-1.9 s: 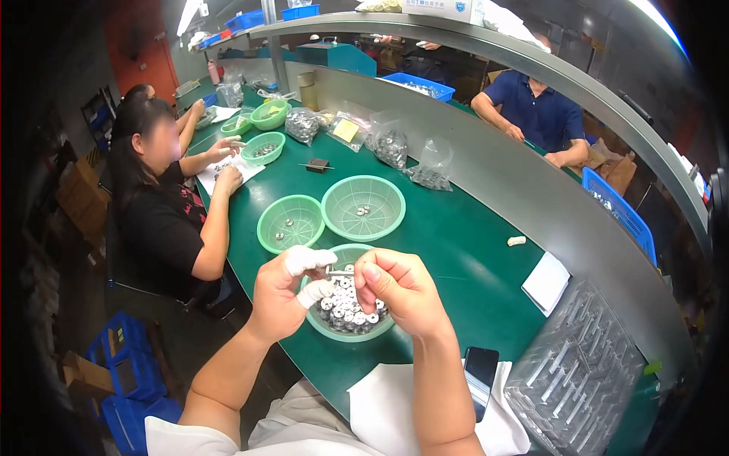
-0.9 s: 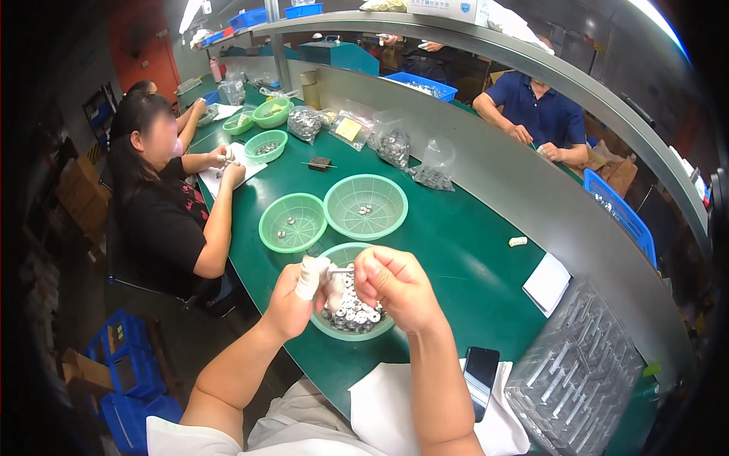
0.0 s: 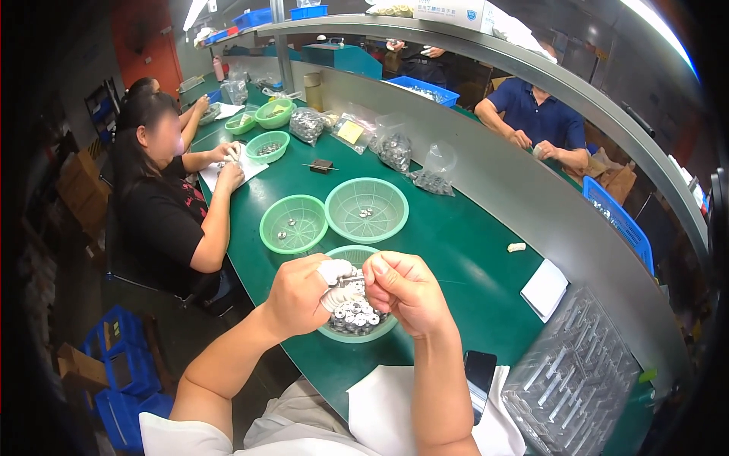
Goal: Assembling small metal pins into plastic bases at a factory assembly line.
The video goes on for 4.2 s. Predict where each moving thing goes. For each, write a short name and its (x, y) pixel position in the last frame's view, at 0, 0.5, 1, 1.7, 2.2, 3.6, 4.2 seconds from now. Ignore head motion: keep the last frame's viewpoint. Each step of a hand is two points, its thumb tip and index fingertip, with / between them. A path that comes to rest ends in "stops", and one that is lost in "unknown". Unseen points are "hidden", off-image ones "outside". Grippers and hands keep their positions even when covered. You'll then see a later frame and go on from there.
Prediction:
thin metal pin: (353, 278) (381, 254) (376, 251) (366, 256) (343, 272) hidden hidden
small silver ring disc: (339, 280) (337, 227) (365, 214) hidden hidden hidden hidden
small silver ring disc: hidden hidden hidden (343, 284) (334, 272) (342, 283) (346, 281)
left hand: (351, 291)/(349, 269) (351, 229)/(351, 226) (358, 313)/(361, 304) (346, 296)/(345, 289) (326, 271)/(335, 264) (328, 268)/(362, 273) (338, 273)/(362, 282)
right hand: (376, 258)/(370, 282) (399, 249)/(391, 269) (391, 248)/(382, 266) (381, 249)/(372, 268) (355, 270)/(352, 286) (359, 265)/(357, 278) (352, 268)/(358, 282)

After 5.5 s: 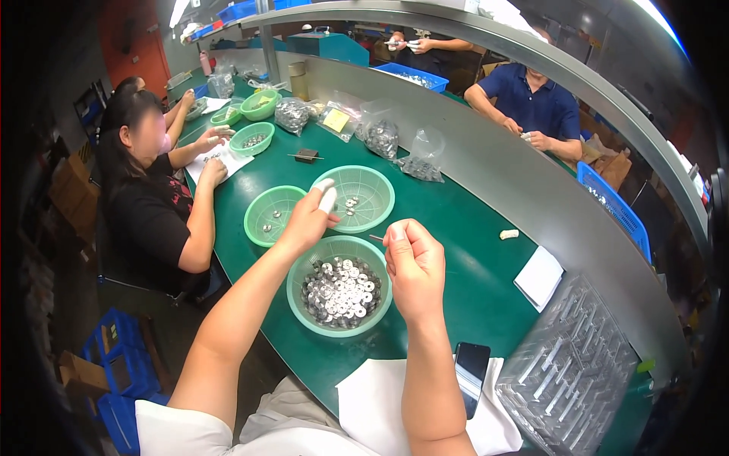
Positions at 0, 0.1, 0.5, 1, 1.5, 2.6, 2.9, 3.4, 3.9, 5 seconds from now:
thin metal pin: (377, 237) (377, 237) (368, 239) (345, 251) (319, 263) (322, 259) (330, 247) (347, 260) hidden hidden
small silver ring disc: hidden hidden hidden (331, 268) (319, 262) (311, 256) (307, 244) (337, 263) hidden (320, 259)
left hand: (333, 195)/(335, 190) (338, 226)/(336, 212) (348, 307)/(363, 297) (327, 272)/(336, 270) (311, 264)/(326, 269) (309, 260)/(322, 252) (298, 241)/(309, 230) (325, 266)/(337, 255) (310, 269)/(325, 264) (330, 265)/(329, 255)
right hand: (393, 225)/(386, 246) (393, 224)/(386, 245) (383, 227)/(378, 246) (363, 239)/(357, 258) (329, 261)/(330, 281) (333, 252)/(333, 271) (351, 241)/(344, 261) (356, 231)/(362, 262) (322, 244)/(355, 275) (331, 238)/(355, 270)

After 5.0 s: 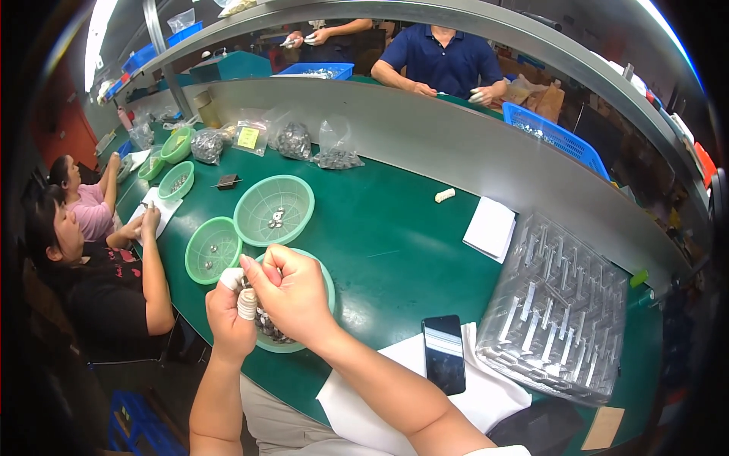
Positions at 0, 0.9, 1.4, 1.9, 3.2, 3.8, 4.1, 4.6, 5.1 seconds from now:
thin metal pin: hidden (269, 280) (321, 242) (315, 245) (273, 276) (262, 290) hidden hidden hidden
small silver ring disc: (245, 283) (264, 284) hidden hidden hidden hidden hidden hidden hidden
small silver ring disc: hidden hidden hidden hidden (267, 286) (258, 299) (260, 297) (263, 292) (265, 288)
left hand: (254, 286)/(255, 276) (278, 288)/(271, 275) (263, 235)/(270, 237) (311, 320)/(314, 293) (266, 296)/(261, 272) (269, 300)/(259, 278) (256, 300)/(249, 280) (249, 296)/(261, 281) (241, 281)/(280, 271)
right hand: (244, 260)/(278, 284) (268, 233)/(286, 277) (336, 199)/(346, 250) (329, 201)/(341, 249) (272, 238)/(290, 274) (258, 262)/(285, 287) (241, 276)/(268, 291) (244, 271)/(264, 294) (252, 261)/(273, 283)

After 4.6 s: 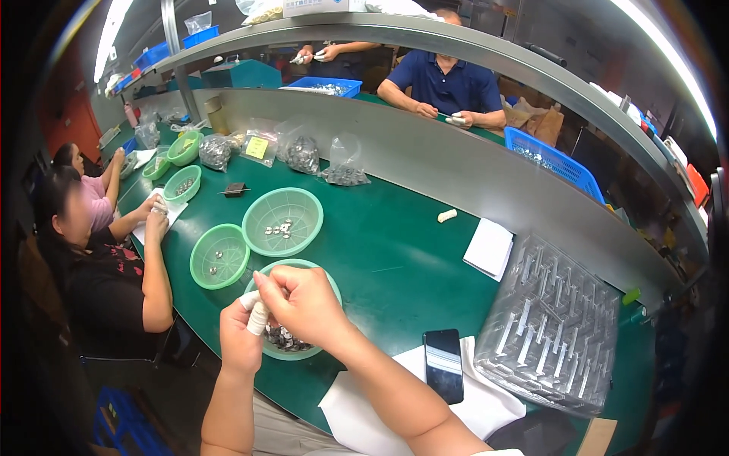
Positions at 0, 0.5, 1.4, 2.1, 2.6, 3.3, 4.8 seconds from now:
thin metal pin: hidden hidden (294, 281) hidden hidden (273, 268) hidden
left hand: (261, 304)/(273, 290) (252, 289)/(291, 281) (257, 266)/(262, 257) (308, 332)/(322, 320) (309, 329)/(322, 315) (262, 286)/(270, 281) (246, 284)/(247, 271)
right hand: (259, 278)/(277, 302) (268, 270)/(287, 292) (293, 251)/(315, 282) (284, 257)/(303, 281) (282, 260)/(301, 282) (284, 264)/(284, 276) (259, 292)/(258, 297)

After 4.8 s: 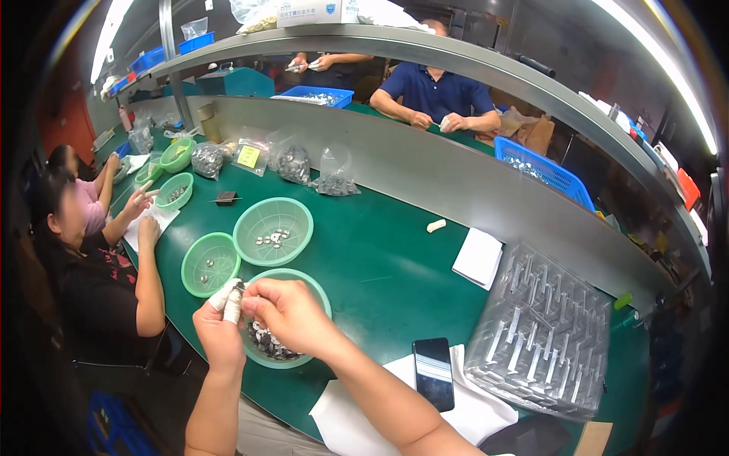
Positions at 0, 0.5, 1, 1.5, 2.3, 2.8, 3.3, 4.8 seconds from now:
thin metal pin: hidden hidden (241, 288) (258, 304) (259, 300) (265, 298) (275, 296) (266, 299)
small silver ring disc: (240, 286) (234, 286) (235, 284) (249, 308) (250, 302) (258, 301) (268, 300) hidden
left hand: (237, 294)/(238, 281) (232, 296)/(232, 280) (235, 295)/(231, 278) (266, 317)/(246, 303) (263, 304)/(261, 310) (253, 297)/(265, 324) (261, 312)/(259, 296) (244, 318)/(238, 318)
right hand: (250, 302)/(249, 306) (242, 300)/(239, 305) (260, 276)/(246, 290) (261, 278)/(251, 282) (264, 273)/(252, 270) (269, 273)/(255, 271) (277, 271)/(261, 262) (270, 277)/(252, 273)

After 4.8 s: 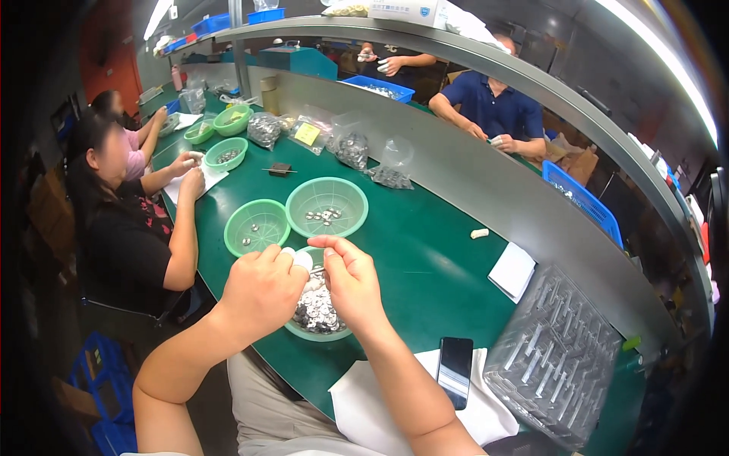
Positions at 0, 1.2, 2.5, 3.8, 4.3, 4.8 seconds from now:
thin metal pin: (318, 269) (329, 275) hidden (295, 422) (209, 370) (262, 341)
small silver ring disc: hidden (316, 280) hidden hidden hidden (309, 197)
left hand: (292, 284)/(287, 283) (328, 298)/(304, 281) (238, 340)/(232, 337) (206, 389)/(195, 393) (256, 271)/(245, 282) (306, 198)/(310, 196)
right hand: (327, 249)/(309, 242) (327, 252)/(318, 245) (245, 327)/(260, 352) (282, 443)/(328, 448) (211, 407)/(242, 404) (264, 379)/(286, 374)

